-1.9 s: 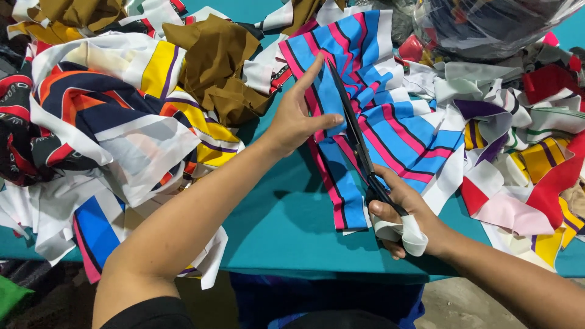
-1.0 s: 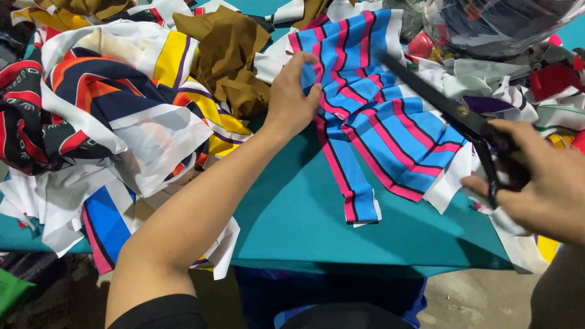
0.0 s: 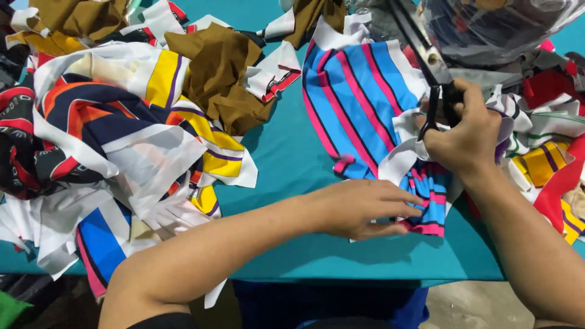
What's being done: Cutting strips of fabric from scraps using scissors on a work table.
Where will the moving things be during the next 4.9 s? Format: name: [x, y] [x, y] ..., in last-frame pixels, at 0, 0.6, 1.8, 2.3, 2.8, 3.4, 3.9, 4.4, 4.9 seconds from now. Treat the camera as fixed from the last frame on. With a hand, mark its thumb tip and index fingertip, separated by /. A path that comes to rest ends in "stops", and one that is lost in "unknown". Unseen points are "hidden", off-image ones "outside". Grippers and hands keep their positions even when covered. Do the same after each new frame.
large black scissors with white cloth-wrapped handle: [433, 64] [436, 69] [428, 70] [438, 63] [403, 95] [428, 84] [406, 86] [417, 79] [385, 95]
blue fabric with pink and black stripes: [377, 128] [382, 132] [378, 128] [380, 122] [362, 131] [371, 121] [374, 123] [372, 117] [368, 119]
left hand: [399, 226]/[415, 211] [337, 131]/[335, 122] outside [360, 149]/[358, 133] [341, 102]/[341, 85] [348, 93]/[332, 75] [348, 101]/[335, 79] [343, 129]/[354, 120] [334, 112]/[337, 93]
right hand: [412, 116]/[444, 85] [420, 120]/[451, 85] [415, 122]/[441, 85] [421, 115]/[453, 81] [384, 147]/[409, 112] [402, 136]/[430, 99] [394, 143]/[408, 103] [398, 130]/[427, 87] [391, 140]/[406, 105]

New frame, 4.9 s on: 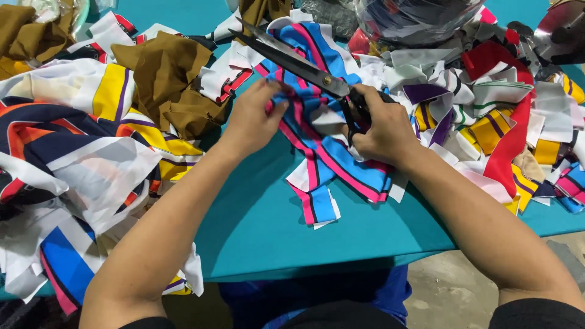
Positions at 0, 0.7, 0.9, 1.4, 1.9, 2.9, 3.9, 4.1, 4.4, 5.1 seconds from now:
large black scissors with white cloth-wrapped handle: [332, 84] [342, 72] [357, 59] [336, 78] [377, 77] [364, 150] [353, 80] [345, 72] [362, 65] [368, 60]
blue fabric with pink and black stripes: [320, 110] [325, 109] [326, 106] [327, 109] [332, 106] [324, 111] [316, 107] [313, 105] [316, 103] [320, 100]
left hand: [286, 106]/[287, 88] [295, 104]/[309, 87] [288, 106]/[304, 95] [298, 106]/[303, 90] [295, 102]/[306, 92] [288, 102]/[289, 71] [291, 110]/[291, 72] [293, 113]/[293, 74] [292, 112]/[294, 74] [313, 161]/[314, 140]
right hand: [345, 128]/[352, 92] [349, 119]/[362, 88] [355, 111]/[373, 75] [342, 130]/[353, 87] [361, 129]/[366, 86] [401, 198]/[358, 157] [339, 144]/[356, 80] [331, 133]/[353, 79] [344, 124]/[375, 71] [353, 115]/[378, 61]

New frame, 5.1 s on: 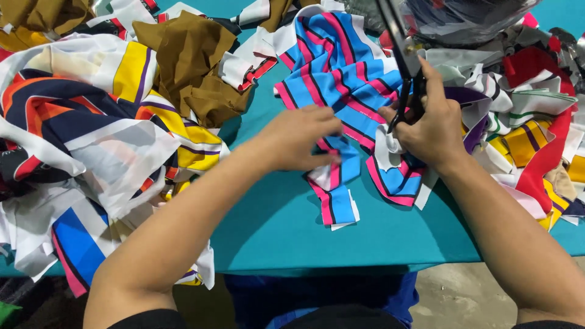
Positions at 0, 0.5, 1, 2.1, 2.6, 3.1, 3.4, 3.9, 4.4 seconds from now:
large black scissors with white cloth-wrapped handle: [406, 57] [397, 61] [411, 55] [409, 65] [389, 67] [430, 54] [430, 58] [380, 73] [386, 87]
left hand: [336, 159]/[338, 137] [342, 118]/[343, 112] [316, 93]/[308, 95] [315, 86]/[294, 70] [322, 90]/[311, 45] [325, 91]/[321, 50] [321, 101]/[341, 85] [306, 91]/[331, 82] [315, 100]/[332, 82]
right hand: [382, 114]/[416, 59] [381, 113]/[410, 63] [389, 108]/[421, 61] [387, 118]/[415, 62] [379, 119]/[402, 66] [395, 102]/[436, 55] [390, 105]/[432, 61] [370, 121]/[390, 74] [371, 134]/[392, 83]

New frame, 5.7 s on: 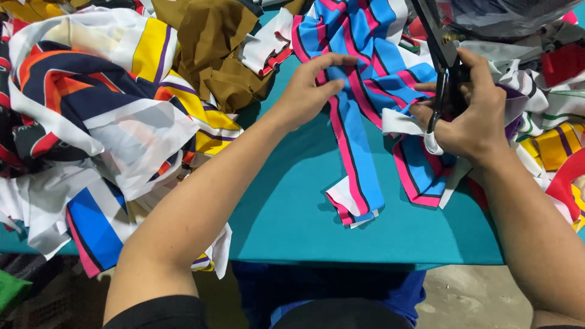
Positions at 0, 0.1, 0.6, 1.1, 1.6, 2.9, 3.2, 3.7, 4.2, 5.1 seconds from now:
large black scissors with white cloth-wrapped handle: [444, 48] [439, 42] [429, 84] [428, 155] [394, 160] [371, 126] [370, 129] [370, 130] stops
blue fabric with pink and black stripes: [373, 82] [373, 82] [374, 89] [381, 91] [385, 94] [382, 95] stops
left hand: [344, 83]/[358, 59] [347, 78]/[357, 58] [344, 83]/[352, 49] [348, 81]/[345, 40] [346, 82]/[340, 34] [345, 86]/[328, 28] [346, 86]/[329, 32] [344, 76]/[336, 32] stops
right hand: [411, 108]/[448, 52] [408, 103]/[442, 47] [441, 138]/[425, 96] [465, 196]/[417, 166] [431, 203]/[386, 180] [433, 169]/[361, 136] [428, 178]/[362, 149] [423, 180]/[362, 148] [420, 177]/[362, 147] [420, 185]/[361, 151]

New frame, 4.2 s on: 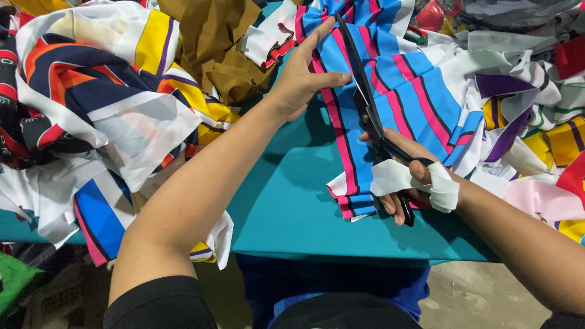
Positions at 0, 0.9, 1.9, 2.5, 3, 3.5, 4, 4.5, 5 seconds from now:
left hand: [348, 76]/[334, 22] [348, 75]/[333, 20] [354, 83]/[334, 21] [354, 88]/[336, 22] [356, 91]/[339, 23] [347, 61]/[337, 14] [346, 69]/[335, 15] [351, 75]/[335, 18] [351, 78]/[337, 16]
right hand: [420, 171]/[362, 141] [419, 178]/[361, 145] [404, 180]/[362, 146] [400, 184]/[362, 145] [397, 185]/[363, 144] [392, 188]/[362, 142] [407, 184]/[364, 143] [400, 184]/[364, 142] [395, 186]/[362, 144]

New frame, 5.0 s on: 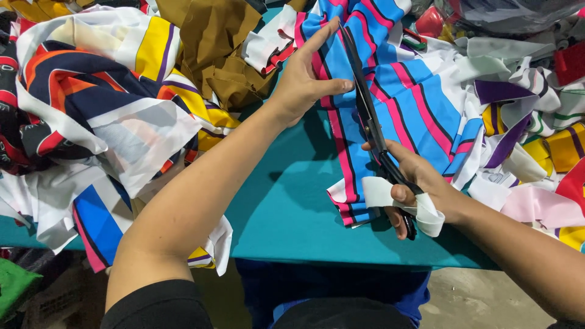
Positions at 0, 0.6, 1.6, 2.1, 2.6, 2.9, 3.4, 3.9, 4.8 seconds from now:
left hand: [351, 84]/[337, 23] [345, 74]/[335, 21] [351, 84]/[335, 22] [350, 84]/[333, 20] [348, 77]/[335, 18] [347, 74]/[336, 20] [351, 79]/[334, 18] [350, 80]/[335, 19] [346, 68]/[338, 15]
right hand: [394, 194]/[362, 150] [403, 191]/[364, 148] [403, 187]/[365, 148] [399, 190]/[366, 148] [401, 190]/[364, 150] [407, 189]/[367, 150] [405, 187]/[369, 150] [410, 188]/[368, 153] [393, 188]/[364, 151]

